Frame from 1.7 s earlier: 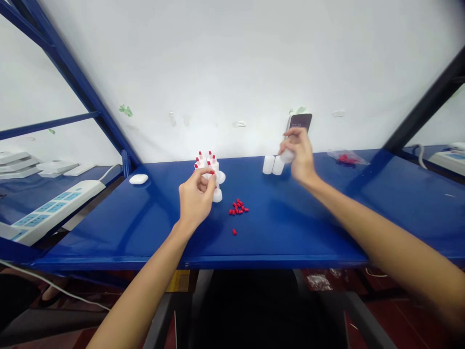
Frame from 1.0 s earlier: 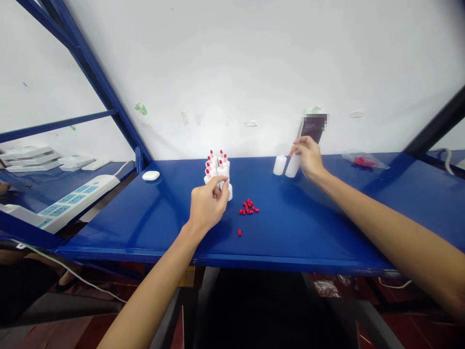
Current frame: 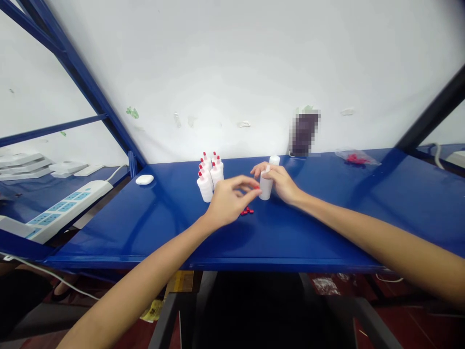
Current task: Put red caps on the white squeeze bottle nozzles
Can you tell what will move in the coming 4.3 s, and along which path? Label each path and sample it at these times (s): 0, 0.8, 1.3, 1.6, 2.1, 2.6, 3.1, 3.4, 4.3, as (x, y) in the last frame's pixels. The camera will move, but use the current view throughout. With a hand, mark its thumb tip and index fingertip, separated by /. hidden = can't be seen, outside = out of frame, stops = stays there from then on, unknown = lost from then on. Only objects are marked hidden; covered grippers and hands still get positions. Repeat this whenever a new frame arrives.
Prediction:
stack of white nozzles: (266, 186) (268, 195) (267, 197) (273, 192) (269, 194) (267, 193) (271, 193) (270, 193) (265, 194)
white nozzle: (267, 176) (250, 177) (238, 177) (221, 181) (217, 183) stops
small red cap: (259, 189) (242, 179) (231, 173) (225, 175) (216, 176) stops
left hand: (260, 191)/(258, 188) (275, 181)/(269, 183) (232, 171)/(231, 172) (220, 173)/(218, 173) (220, 176)/(219, 172) (244, 200)/(254, 198) (236, 200)/(245, 205) (241, 198)/(244, 202) (242, 194)/(248, 193)
right hand: (262, 176)/(257, 178) (262, 175)/(258, 194) (262, 183)/(262, 201) (274, 183)/(267, 193) (262, 185)/(261, 195) (260, 177)/(258, 191) (265, 175)/(262, 190) (259, 182)/(258, 195) (256, 179)/(255, 191)

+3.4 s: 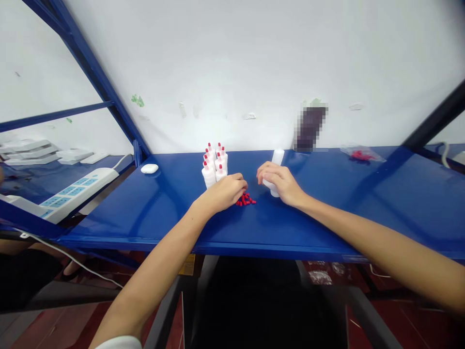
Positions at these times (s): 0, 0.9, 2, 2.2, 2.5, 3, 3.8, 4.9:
small red cap: hidden hidden (255, 176) (256, 177) (258, 179) (219, 157) hidden (205, 164)
left hand: (244, 189)/(247, 193) (245, 185)/(251, 185) (259, 182)/(260, 178) (260, 184)/(262, 182) (258, 182)/(261, 181) (219, 160)/(220, 158) (220, 161)/(221, 160) (245, 189)/(250, 190)
right hand: (262, 174)/(261, 186) (260, 170)/(258, 183) (257, 176)/(261, 188) (256, 178)/(265, 192) (258, 179)/(265, 194) (258, 176)/(263, 189) (258, 173)/(259, 185) (257, 190)/(260, 191)

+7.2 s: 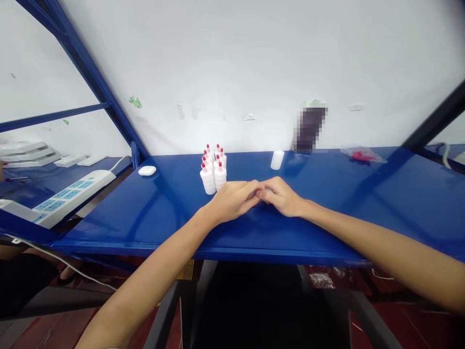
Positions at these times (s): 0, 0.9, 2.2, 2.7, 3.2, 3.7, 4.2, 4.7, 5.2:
stack of white nozzles: (266, 194) (266, 199) (266, 204) (265, 204) (266, 201) (267, 198) stops
white nozzle: hidden hidden hidden hidden hidden (239, 191) (213, 193) stops
small red cap: hidden hidden hidden hidden hidden (231, 189) (211, 185) (208, 187) (207, 187)
left hand: (260, 196)/(259, 196) (213, 193)/(205, 190) (260, 199)/(264, 197) (263, 200)/(266, 197) (264, 204)/(264, 201) (241, 195)/(243, 193) (212, 189)/(214, 186) (210, 189)/(205, 187) (240, 208)/(238, 201)
right hand: (253, 191)/(263, 204) (257, 207)/(254, 207) (257, 193)/(264, 212) (257, 192)/(259, 213) (254, 200)/(259, 207) (253, 200)/(248, 195) (253, 196)/(256, 201) (253, 209)/(248, 204) (245, 201)/(247, 204)

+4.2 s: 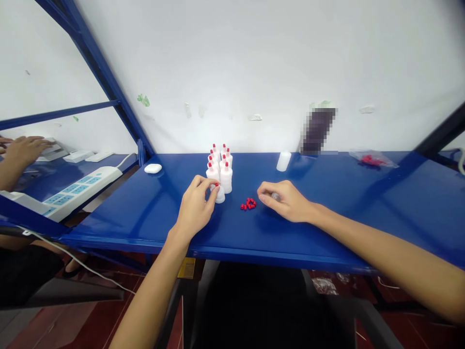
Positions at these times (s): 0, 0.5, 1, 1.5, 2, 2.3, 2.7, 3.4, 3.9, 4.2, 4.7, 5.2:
stack of white nozzles: (274, 197) (273, 197) (271, 197) (274, 208) hidden hidden hidden (275, 198) (291, 165) (291, 141) hidden hidden
small red cap: hidden hidden (251, 200) (253, 198) (254, 201) (255, 202) (256, 204) (208, 180) (211, 183) stops
left hand: (218, 188)/(220, 185) (216, 188)/(211, 186) (246, 208)/(244, 201) (251, 202)/(253, 199) (259, 217)/(266, 212) (260, 217)/(267, 214) (262, 219)/(268, 215) (209, 184)/(210, 184) (213, 187)/(212, 185) (213, 188)/(211, 185) (238, 205)/(239, 207) (242, 209)/(246, 206)
right hand: (259, 197)/(263, 202) (259, 210)/(254, 205) (251, 202)/(253, 204) (253, 197)/(254, 200) (254, 218)/(251, 206) (257, 219)/(251, 206) (263, 217)/(250, 206) (257, 198)/(254, 191) (289, 160)/(284, 149) (292, 137)/(291, 126) (284, 145)/(278, 138) (280, 153)/(277, 158)

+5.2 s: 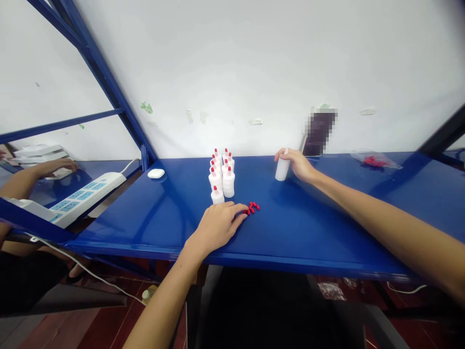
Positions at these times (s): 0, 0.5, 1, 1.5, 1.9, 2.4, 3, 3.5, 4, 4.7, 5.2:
stack of white nozzles: (283, 168) (272, 183) (261, 199) (265, 205) (268, 207) (275, 197) (277, 194) (270, 196) (265, 200) (271, 208) (269, 207)
white nozzle: hidden hidden (256, 199) (260, 204) (263, 207) (219, 190) (216, 188) (217, 192) stops
small red cap: (246, 212) (241, 209) (243, 198) (253, 207) (236, 196) (216, 182) (212, 179) (213, 184) (213, 184) (213, 184) hidden
small red cap: hidden hidden hidden hidden hidden hidden hidden hidden (249, 200) (221, 186) (202, 176)
left hand: (245, 214)/(249, 210) (244, 211)/(242, 209) (250, 202)/(246, 198) (256, 211)/(259, 210) (263, 211)/(264, 209) (225, 185)/(223, 184) (216, 183)/(214, 179) (251, 217)/(246, 214) (249, 203)/(252, 201) (263, 212)/(265, 214) (209, 179)/(206, 175)
right hand: (281, 157)/(278, 162) (262, 178)/(260, 180) (252, 202)/(256, 205) (253, 207)/(261, 213) (250, 210)/(269, 215) (264, 182)/(261, 197) (266, 179)/(263, 195) (259, 186)/(257, 195) (252, 199)/(254, 206) (252, 210)/(261, 220) (255, 198)/(259, 209)

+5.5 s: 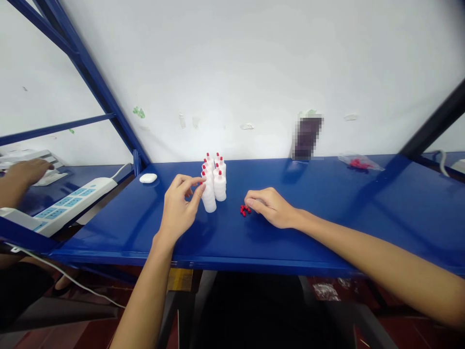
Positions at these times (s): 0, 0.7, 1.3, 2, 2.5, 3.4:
left hand: (203, 185)/(206, 180) (224, 217)/(235, 216) (235, 209)/(238, 207) (238, 226)/(237, 224) (238, 220)/(241, 218) (241, 222)/(243, 224)
right hand: (245, 201)/(250, 212) (251, 212)/(250, 209) (251, 212)/(248, 211) (251, 213)/(245, 211) (252, 214)/(250, 215) (250, 207)/(252, 215)

